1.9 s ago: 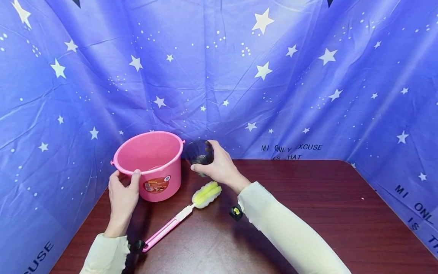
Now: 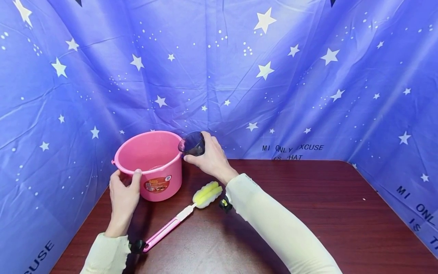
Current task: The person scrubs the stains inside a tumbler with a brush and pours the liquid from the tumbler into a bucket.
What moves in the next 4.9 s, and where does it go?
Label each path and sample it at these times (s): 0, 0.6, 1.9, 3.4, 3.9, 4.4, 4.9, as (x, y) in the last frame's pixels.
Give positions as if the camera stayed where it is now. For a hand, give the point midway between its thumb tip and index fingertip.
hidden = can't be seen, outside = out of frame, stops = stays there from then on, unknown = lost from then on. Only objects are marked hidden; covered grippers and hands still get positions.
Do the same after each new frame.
right hand: (198, 144) (198, 142) (196, 142) (193, 140) stops

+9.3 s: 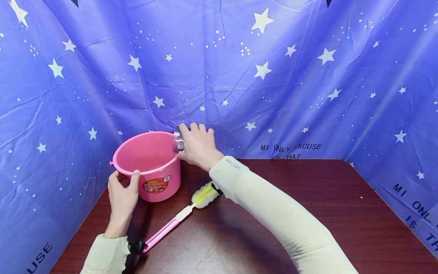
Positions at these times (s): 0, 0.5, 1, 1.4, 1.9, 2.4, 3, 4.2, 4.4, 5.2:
dark translucent glass tumbler: (180, 140) (179, 141) (178, 141) (177, 141) (176, 141) (175, 142) (174, 141) (170, 143) (170, 143) (175, 143)

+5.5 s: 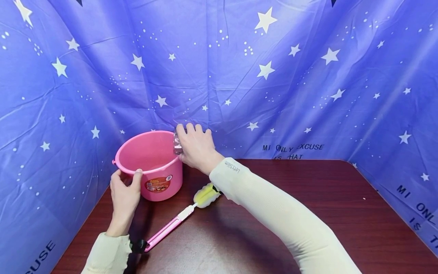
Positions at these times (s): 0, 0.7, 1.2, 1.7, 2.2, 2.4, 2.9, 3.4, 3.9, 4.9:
dark translucent glass tumbler: (179, 142) (182, 141) (184, 141) (185, 141) (188, 141) (190, 141) (193, 144) (195, 147) (200, 150) (208, 155)
right hand: (185, 143) (189, 145) (192, 145) (193, 145) (195, 143) (197, 143) (200, 143) (202, 147) (206, 150) (215, 156)

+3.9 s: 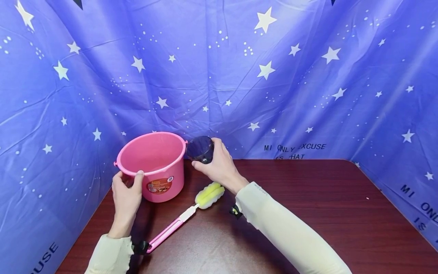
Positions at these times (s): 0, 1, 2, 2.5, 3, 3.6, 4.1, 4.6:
dark translucent glass tumbler: (201, 151) (209, 156) (222, 160) (229, 162) (238, 163) (245, 167) (252, 169) (256, 173)
right hand: (207, 151) (216, 156) (229, 160) (235, 162) (244, 164) (253, 168) (258, 168) (261, 172)

